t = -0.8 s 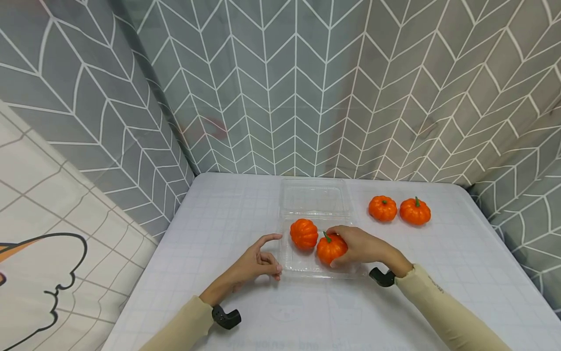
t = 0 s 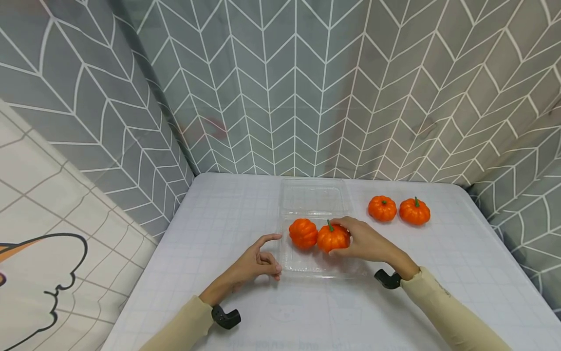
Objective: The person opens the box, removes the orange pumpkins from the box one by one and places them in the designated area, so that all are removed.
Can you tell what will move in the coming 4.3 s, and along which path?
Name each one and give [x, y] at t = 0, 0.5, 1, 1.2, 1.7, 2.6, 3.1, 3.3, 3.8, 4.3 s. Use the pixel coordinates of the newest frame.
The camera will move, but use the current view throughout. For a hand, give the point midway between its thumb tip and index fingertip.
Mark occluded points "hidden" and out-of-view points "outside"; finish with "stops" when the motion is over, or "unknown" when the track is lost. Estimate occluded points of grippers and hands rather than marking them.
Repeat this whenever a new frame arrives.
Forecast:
small orange pumpkin: [333, 239] [340, 232] [348, 230] [351, 229] [359, 228] [375, 231] [383, 232] [386, 232] stops
right hand: [330, 239] [336, 234] [345, 231] [349, 230] [358, 228] [374, 230] [383, 232] [386, 232] [390, 234] [390, 235]

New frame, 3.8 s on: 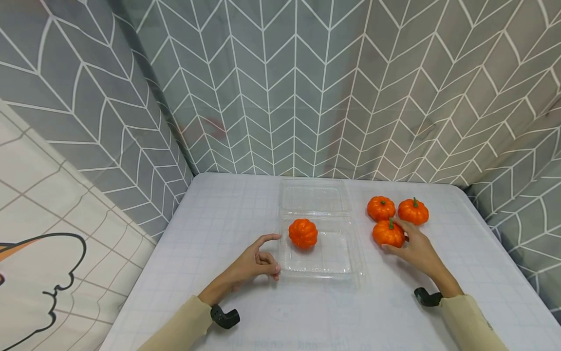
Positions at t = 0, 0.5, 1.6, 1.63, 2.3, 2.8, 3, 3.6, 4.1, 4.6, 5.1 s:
small orange pumpkin: [303, 234] [303, 234] [303, 234] [303, 234] [303, 234] [303, 234] [303, 234] [303, 234] [297, 238] [297, 245] [301, 243]
right hand: [389, 235] [389, 235] [388, 214] [387, 214] [362, 211] [339, 217] [331, 218] [312, 224] [298, 237] [292, 242] [297, 245]

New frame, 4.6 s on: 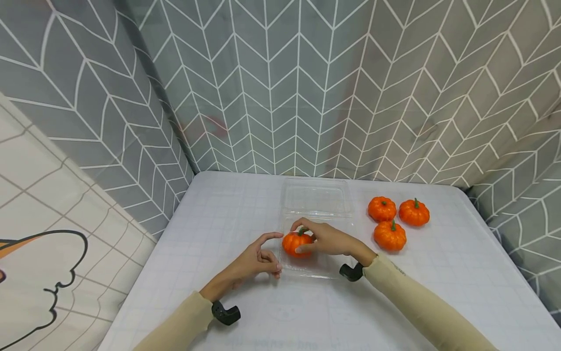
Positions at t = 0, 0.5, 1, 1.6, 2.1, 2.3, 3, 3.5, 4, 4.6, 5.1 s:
small orange pumpkin: [298, 245] [302, 243] [303, 237] [308, 231] [314, 228] [318, 227] [334, 225] [347, 224] [358, 226] [373, 227] [387, 228]
right hand: [293, 242] [298, 245] [298, 239] [305, 233] [311, 229] [315, 228] [332, 225] [345, 225] [358, 225] [373, 227] [389, 227]

